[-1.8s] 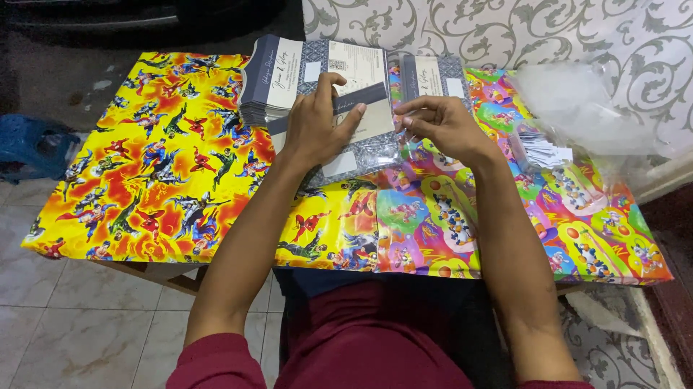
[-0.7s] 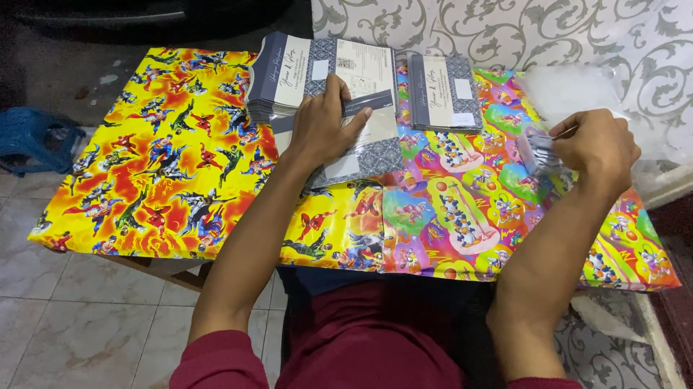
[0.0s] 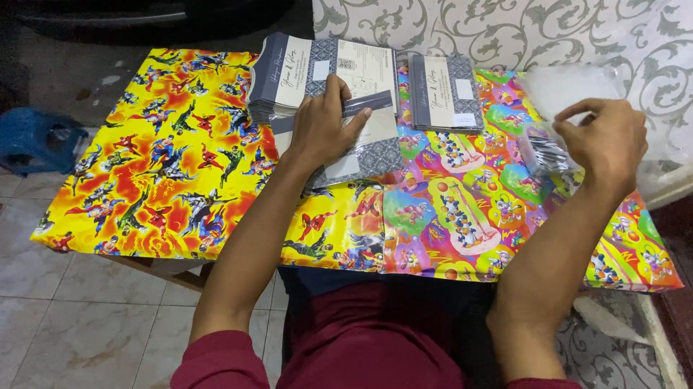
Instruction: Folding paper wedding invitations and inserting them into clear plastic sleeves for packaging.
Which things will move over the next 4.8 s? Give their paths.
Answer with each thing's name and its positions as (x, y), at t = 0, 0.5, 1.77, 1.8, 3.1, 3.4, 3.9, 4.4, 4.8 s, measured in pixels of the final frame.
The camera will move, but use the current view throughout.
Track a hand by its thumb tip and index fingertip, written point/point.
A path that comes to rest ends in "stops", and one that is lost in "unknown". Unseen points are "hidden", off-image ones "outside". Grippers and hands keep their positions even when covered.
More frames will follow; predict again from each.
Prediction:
navy and cream invitation in clear plastic sleeve: (344, 140) (345, 137) (350, 142) (350, 142) (382, 175) (390, 187) (394, 195) stops
small white insert card: hidden (471, 92) (387, 132) (386, 134) (404, 185) (414, 194) stops
left hand: (368, 111)/(346, 101) (365, 108)/(345, 99) (364, 102)/(352, 109) (363, 100)/(351, 109) (366, 129)/(349, 103) (357, 133)/(358, 112) (357, 146)/(361, 134) (357, 147)/(359, 138) (358, 147)/(359, 140)
right hand: (560, 125)/(559, 119) (478, 96)/(479, 80) (407, 129)/(401, 115) (406, 130)/(400, 116) (423, 125)/(419, 105) (418, 135)/(411, 117) (410, 146)/(405, 128) (412, 152)/(408, 133) (407, 151)/(405, 134)

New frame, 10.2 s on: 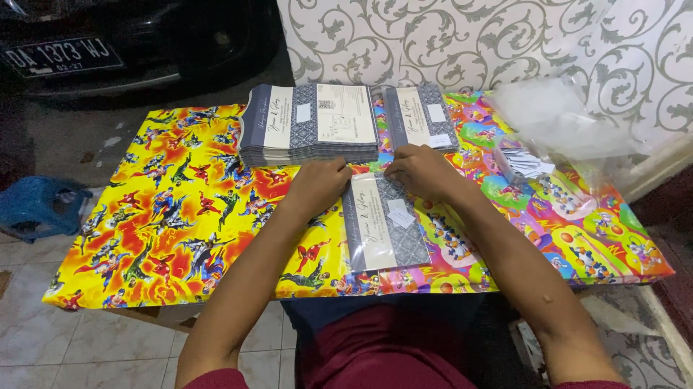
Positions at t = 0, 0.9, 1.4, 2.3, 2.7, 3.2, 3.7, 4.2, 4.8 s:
navy and cream invitation in clear plastic sleeve: (384, 219) (384, 221) (384, 221) (384, 221) (384, 222) (382, 223) (400, 220) (406, 221) (405, 223)
small white insert card: (401, 217) (400, 219) (400, 219) (401, 220) (401, 221) (399, 220) (415, 215) hidden hidden
left hand: (344, 185)/(349, 175) (340, 192)/(348, 178) (339, 193)/(348, 179) (337, 198)/(345, 187) (334, 198)/(339, 188) (329, 198)/(335, 191) (340, 199)/(348, 193) (345, 199)/(352, 193) (347, 198)/(353, 196)
right hand: (392, 174)/(389, 174) (402, 184)/(389, 175) (407, 193)/(390, 177) (412, 195)/(388, 178) (413, 197)/(389, 180) (414, 199)/(399, 184) (414, 184)/(403, 177) (369, 178)/(383, 175) (357, 183)/(373, 183)

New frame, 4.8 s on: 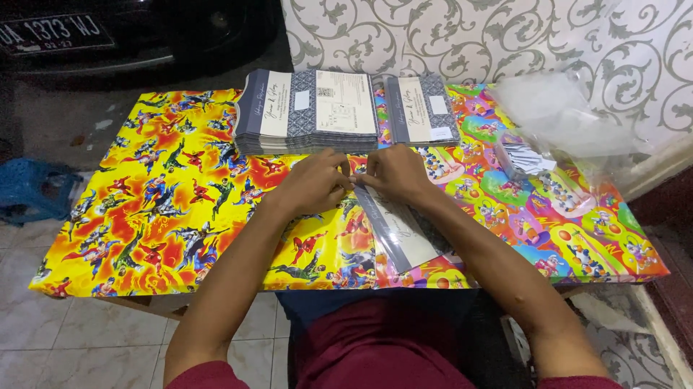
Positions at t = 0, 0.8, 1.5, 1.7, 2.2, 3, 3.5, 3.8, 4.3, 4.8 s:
right hand: (356, 175)/(372, 175) (383, 170)/(401, 164) (413, 160)/(425, 158) (412, 160)/(424, 159) (358, 173)/(377, 175) (359, 178)/(378, 179) (358, 177)/(376, 179) (358, 180)/(377, 179) (357, 179)/(377, 179) (369, 174)/(391, 174)

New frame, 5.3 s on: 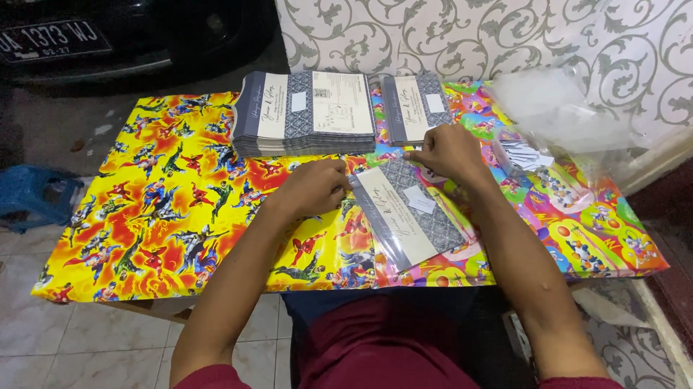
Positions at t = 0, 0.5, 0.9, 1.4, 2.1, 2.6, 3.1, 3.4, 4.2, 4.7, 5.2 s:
navy and cream invitation in clear plastic sleeve: (407, 212) (405, 214) (404, 216) (407, 215) (409, 212) (409, 213) (407, 211) (403, 206) (393, 187) (388, 105) (373, 132)
small white insert card: (422, 203) hidden hidden hidden (421, 203) (421, 205) (418, 201) (414, 197) (407, 180) (395, 135) (332, 164)
left hand: (342, 193)/(348, 189) (341, 192)/(348, 188) (342, 193)/(348, 188) (342, 192)/(348, 188) (343, 193)/(351, 186) (351, 187)/(348, 183) (349, 194)/(353, 186) (348, 194)/(343, 188) (331, 181)/(332, 173) (335, 154)/(327, 123) (318, 126)/(319, 117)
right hand: (407, 157)/(428, 159) (366, 163)/(391, 170) (352, 176)/(375, 180) (370, 172)/(394, 173) (404, 156)/(421, 164) (405, 158)/(414, 169) (404, 160)/(413, 166) (401, 175)/(408, 166) (406, 156)/(401, 144) (424, 112)/(431, 103) (408, 134)/(414, 106)

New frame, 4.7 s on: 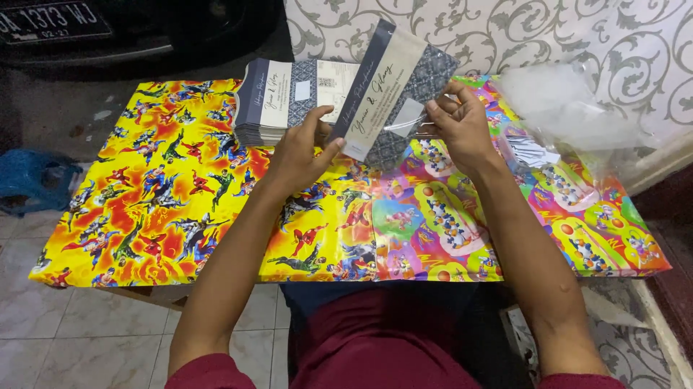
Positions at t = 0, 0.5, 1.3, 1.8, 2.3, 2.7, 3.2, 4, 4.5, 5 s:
navy and cream invitation in clear plastic sleeve: (394, 95) (378, 123) (377, 129) (378, 127) (378, 80) (378, 107) (368, 109) (434, 66) (435, 76) (431, 90)
small white insert card: (401, 126) (336, 154) (333, 155) (330, 153) (374, 141) (393, 142) (388, 147) (457, 108) (462, 112) (458, 117)
left hand: (339, 144)/(332, 112) (323, 115)/(324, 105) (319, 113)/(319, 100) (322, 118)/(319, 101) (326, 126)/(318, 114) (344, 149)/(338, 131) (341, 143)/(342, 129) stops
right hand: (431, 104)/(438, 95) (414, 126)/(421, 97) (414, 121)/(414, 110) (416, 117)/(412, 102) (418, 109)/(424, 87) (410, 120)/(409, 105) (396, 138)/(396, 122) (464, 103)/(466, 86) (470, 109)/(473, 93) (464, 113)/(467, 100)

